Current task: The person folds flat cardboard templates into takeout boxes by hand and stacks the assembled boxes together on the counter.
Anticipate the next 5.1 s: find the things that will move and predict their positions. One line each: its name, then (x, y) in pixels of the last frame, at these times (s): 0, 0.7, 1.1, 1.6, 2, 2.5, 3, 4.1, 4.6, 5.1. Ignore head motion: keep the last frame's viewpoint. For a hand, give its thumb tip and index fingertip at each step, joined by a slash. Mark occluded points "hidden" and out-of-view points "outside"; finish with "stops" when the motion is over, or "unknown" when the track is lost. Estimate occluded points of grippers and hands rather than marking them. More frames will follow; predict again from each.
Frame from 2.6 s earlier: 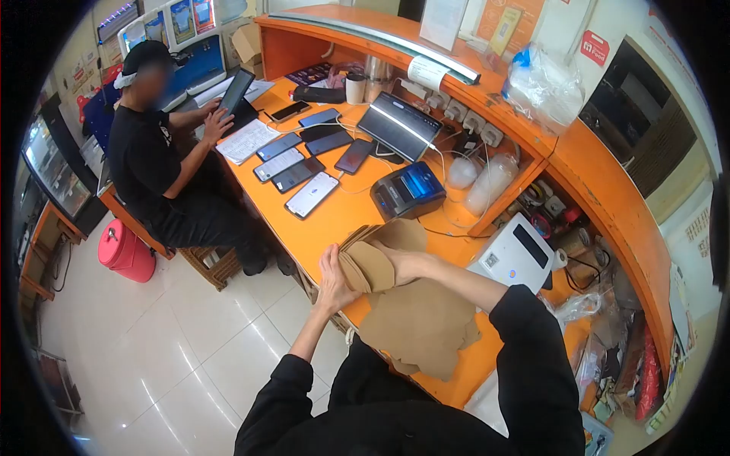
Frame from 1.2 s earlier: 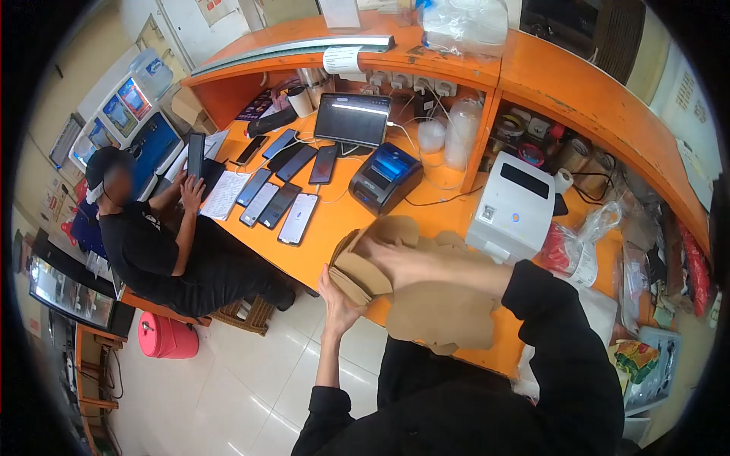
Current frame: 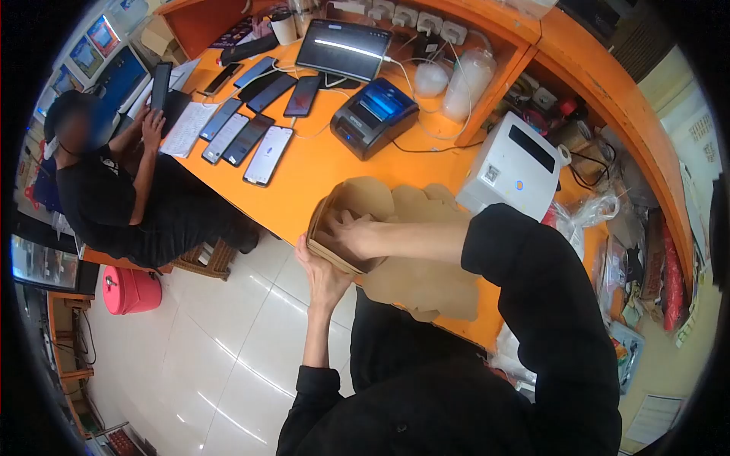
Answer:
stack of brown takeout boxes: (346, 228) (326, 228) (325, 223) (312, 202) (321, 205) stops
brown cardboard box template: hidden hidden hidden (430, 253) (428, 250) (454, 242) (476, 264) (494, 263) (482, 250) (480, 228)
left hand: (358, 265)/(305, 234) (352, 261)/(296, 234) (353, 262)/(296, 232) (329, 240)/(283, 207) (354, 268)/(302, 251) (491, 275)/(500, 235) (510, 278)/(518, 264) (472, 225)/(469, 227) (511, 272)/(532, 232) (439, 218)/(439, 219)
right hand: (352, 270)/(316, 235) (338, 241)/(338, 231) (322, 257)/(322, 248) (405, 306)/(400, 275) (426, 307)/(420, 287) (518, 277)/(510, 270) (523, 278)/(526, 269) (551, 264)/(565, 247) (526, 274)/(523, 270) (517, 283)/(514, 274)

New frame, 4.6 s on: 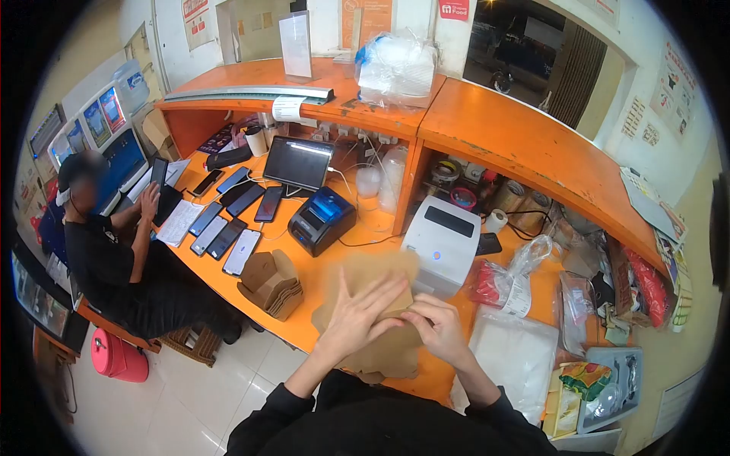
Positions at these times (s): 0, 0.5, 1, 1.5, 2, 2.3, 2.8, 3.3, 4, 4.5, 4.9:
brown cardboard box template: (372, 302) (379, 290) (381, 335) (390, 297) (378, 319) (379, 335) (383, 339) (380, 311) (357, 295) (352, 314) (374, 322)
left hand: (397, 315)/(402, 281) (339, 284)/(344, 286) (401, 322)/(404, 302) (400, 315)/(386, 270) (386, 318)/(378, 292) (383, 329)/(385, 311) (390, 337)/(387, 313) (362, 299)/(364, 299) (360, 328)/(364, 322) (367, 346)/(373, 333) (389, 374)/(391, 368)
right hand: (407, 314)/(405, 312) (415, 327)/(413, 321) (405, 310)/(412, 310) (425, 295)/(433, 303) (417, 316)/(396, 291) (427, 327)/(403, 313) (412, 321)/(402, 307) (384, 345)/(377, 336) (407, 326)/(414, 325) (399, 337)/(408, 326) (403, 333)/(393, 295)

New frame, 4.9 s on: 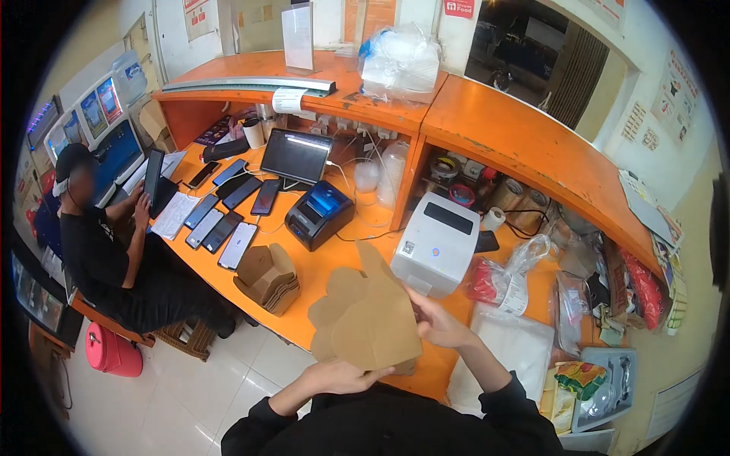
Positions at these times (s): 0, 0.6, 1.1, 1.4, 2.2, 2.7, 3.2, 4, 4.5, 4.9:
stack of brown takeout boxes: (267, 279) (267, 279) (267, 279) (267, 279) (267, 279) (267, 279) (267, 279) (267, 279) (284, 277) (319, 286)
brown cardboard box template: (374, 319) (371, 310) (365, 308) (367, 323) (368, 375) (370, 375) (370, 375) (363, 341) (385, 286) (386, 278)
left hand: (388, 372)/(390, 365) (352, 331)/(366, 306) (363, 331)/(372, 313) (365, 343)/(373, 333) (366, 377)/(368, 359) (368, 377)/(374, 361) (364, 380)/(374, 367) (334, 335)/(323, 313) (293, 306)/(251, 275) (317, 308)/(294, 277)
right hand: (404, 330)/(394, 291) (402, 338)/(408, 333) (399, 335)/(411, 332) (388, 339)/(397, 320) (396, 371)/(377, 368) (404, 372)/(388, 368) (397, 363)/(386, 346) (366, 344)/(353, 339) (381, 320)/(373, 281) (377, 328)/(360, 284)

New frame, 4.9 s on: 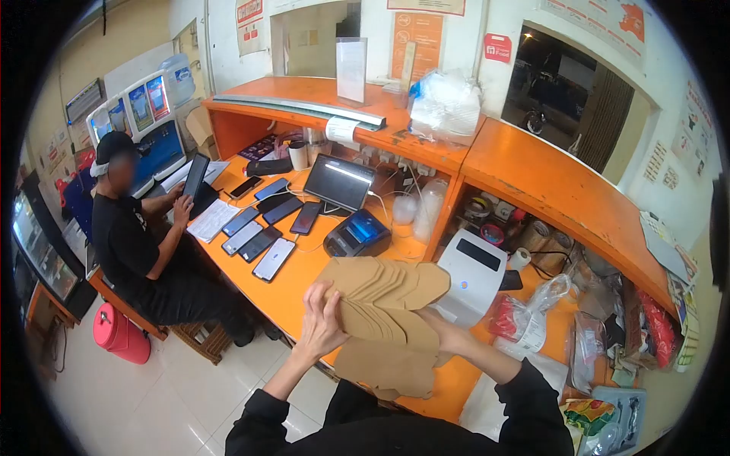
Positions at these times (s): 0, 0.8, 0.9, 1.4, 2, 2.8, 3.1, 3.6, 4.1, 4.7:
stack of brown takeout boxes: (363, 299) (340, 297) (316, 293) (304, 293) stops
brown cardboard box template: hidden hidden (392, 343) (390, 343) (399, 326) (396, 293) (408, 353) (407, 304) (417, 307) (425, 311)
left hand: (352, 323)/(339, 289) (347, 325)/(310, 292) (325, 325)/(288, 299) (315, 330)/(273, 320) (415, 341)/(416, 307) (422, 330)/(428, 296) (422, 328)/(427, 324) (415, 315)/(412, 281) (387, 298)/(389, 299) (432, 332)/(442, 303)
right hand: (406, 346)/(395, 305) (371, 326)/(373, 288) (378, 347)/(380, 315) (390, 381)/(383, 370) (434, 331)/(426, 325) (437, 333)/(436, 330) (438, 326)/(442, 315) (442, 338)/(442, 337) (458, 317)/(467, 310) (444, 332)/(441, 328)

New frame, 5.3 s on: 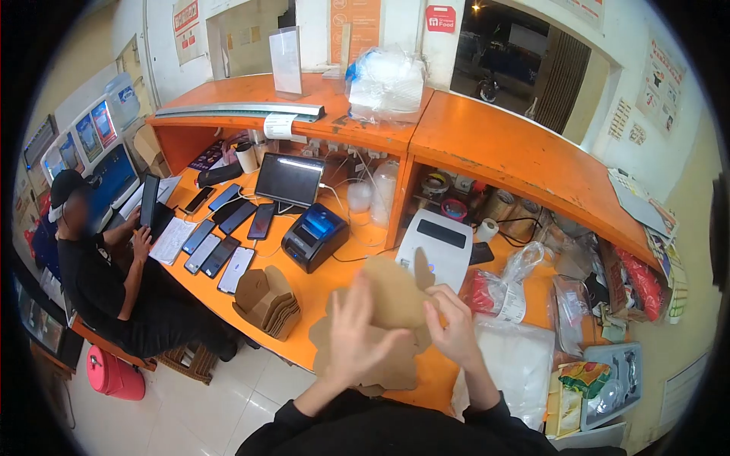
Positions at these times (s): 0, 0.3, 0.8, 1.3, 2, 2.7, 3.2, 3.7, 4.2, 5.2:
brown cardboard box template: (390, 306) (382, 337) (378, 368) (378, 366) (373, 321) (358, 318) (360, 333) (377, 358) (364, 325) (370, 382)
left hand: (392, 318)/(375, 283) (384, 333)/(378, 316) (378, 366)/(377, 351) (378, 369)/(376, 350) (366, 339)/(371, 318) (365, 347)/(371, 337) (376, 375)/(381, 369) (351, 396)/(387, 361) (368, 357)/(369, 337) (329, 368)/(367, 369)
right hand: (428, 305)/(428, 300) (415, 314)/(411, 297) (414, 363)/(400, 361) (409, 352)/(396, 332) (396, 357)/(395, 350) (408, 342)/(417, 340) (401, 366)/(402, 318) (406, 349)/(398, 345) (406, 353)/(413, 352) (391, 376)/(384, 364)

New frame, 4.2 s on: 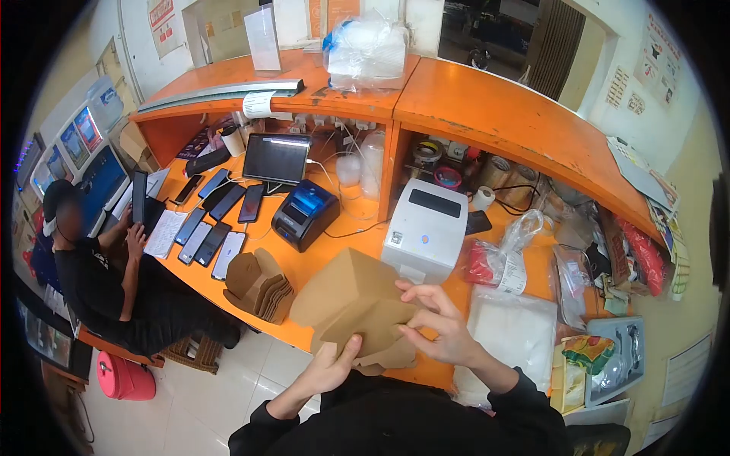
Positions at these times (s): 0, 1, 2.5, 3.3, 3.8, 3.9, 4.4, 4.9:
stack of brown takeout boxes: (259, 286) (259, 286) (259, 286) (284, 273) (318, 279) (324, 282) (284, 284) (267, 287)
brown cardboard box template: (354, 306) (365, 364) (357, 325) (346, 253) (389, 270) (391, 271) hidden hidden
left hand: (360, 339)/(361, 318) (322, 352)/(361, 351) (383, 366)/(383, 343) (296, 299)/(248, 271) (305, 309)/(294, 277) (310, 314)/(305, 279) (310, 314)/(254, 293) (294, 322)/(272, 303)
right hand: (399, 334)/(406, 333) (388, 357)/(379, 344) (356, 322)/(349, 318) (332, 287)/(320, 239) (359, 320)/(339, 293) (367, 324)/(344, 300) (286, 305)/(285, 299) (265, 325)/(261, 318)

